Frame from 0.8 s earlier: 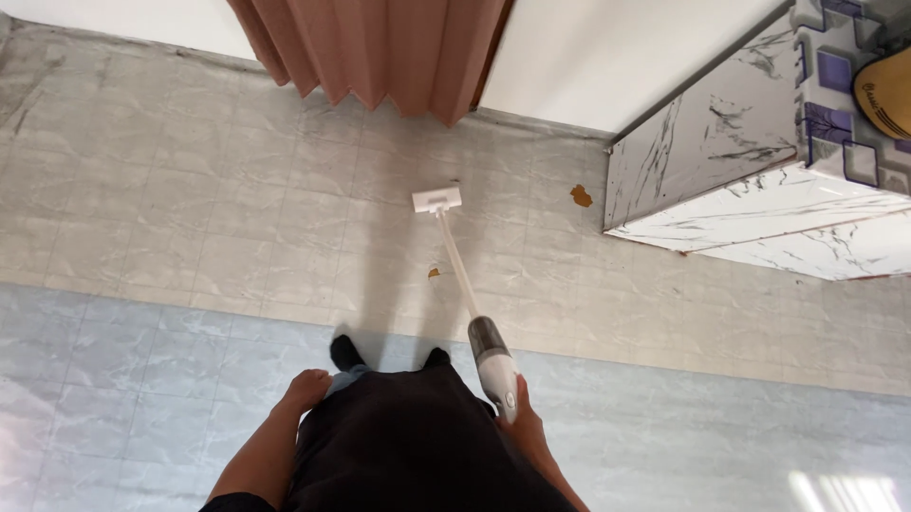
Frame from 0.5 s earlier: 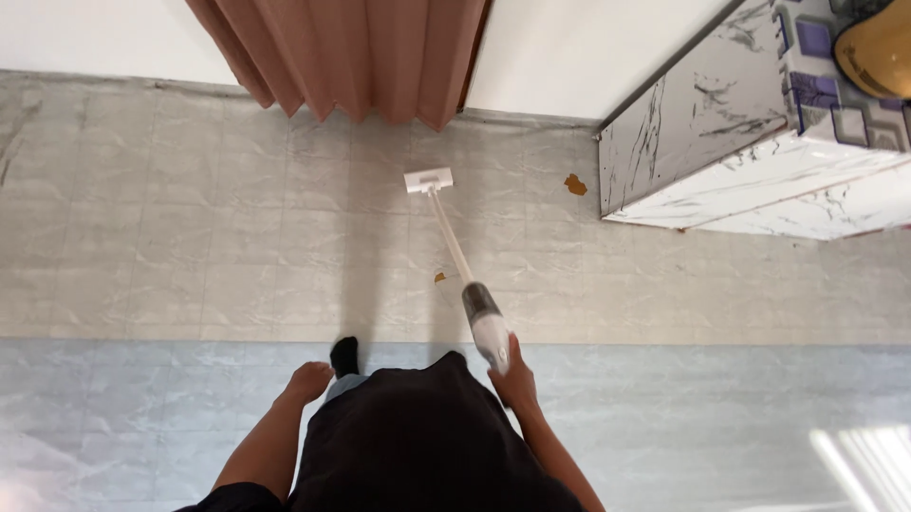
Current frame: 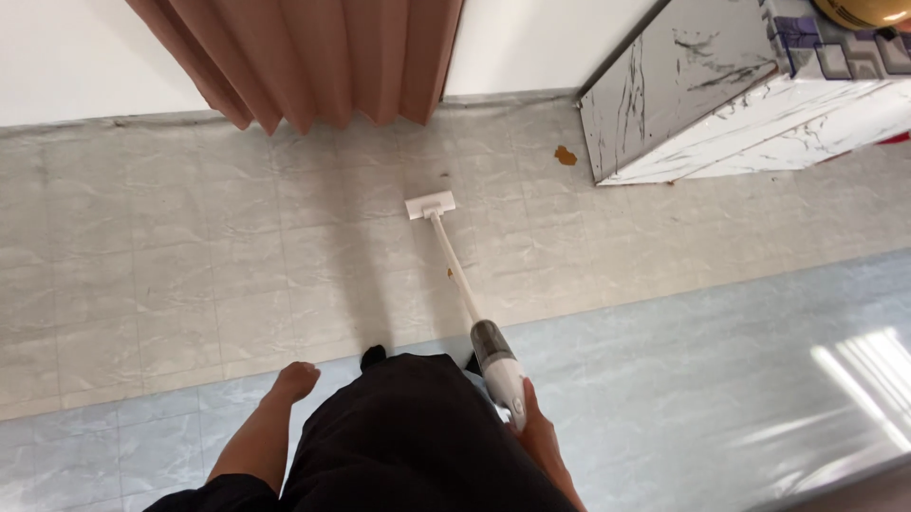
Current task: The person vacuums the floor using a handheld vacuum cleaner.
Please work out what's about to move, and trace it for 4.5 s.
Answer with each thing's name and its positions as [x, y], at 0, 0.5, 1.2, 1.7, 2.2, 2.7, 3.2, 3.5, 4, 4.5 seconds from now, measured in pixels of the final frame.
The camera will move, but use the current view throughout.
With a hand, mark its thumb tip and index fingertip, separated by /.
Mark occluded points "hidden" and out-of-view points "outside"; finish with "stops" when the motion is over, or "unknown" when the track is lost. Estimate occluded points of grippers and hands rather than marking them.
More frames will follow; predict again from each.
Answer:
white stick vacuum cleaner: [478, 321] [459, 284] [474, 274] [486, 317] [475, 311] [461, 265] [456, 315] [422, 279] [419, 338] [397, 299]
left hand: [326, 364]/[320, 364] [328, 364]/[324, 372] [334, 374]/[332, 378] [337, 391]/[333, 398] [341, 396]/[339, 397] [343, 408]/[339, 406] [323, 404]/[323, 409] [291, 388]/[294, 391] [262, 382]/[261, 386] [254, 388]/[254, 396]
right hand: [511, 425]/[531, 377] [483, 372]/[510, 333] [497, 361]/[522, 325] [508, 407]/[535, 370] [503, 400]/[526, 356] [485, 339]/[506, 298] [495, 412]/[517, 360] [445, 364]/[470, 319] [434, 439]/[467, 391] [419, 397]/[449, 349]

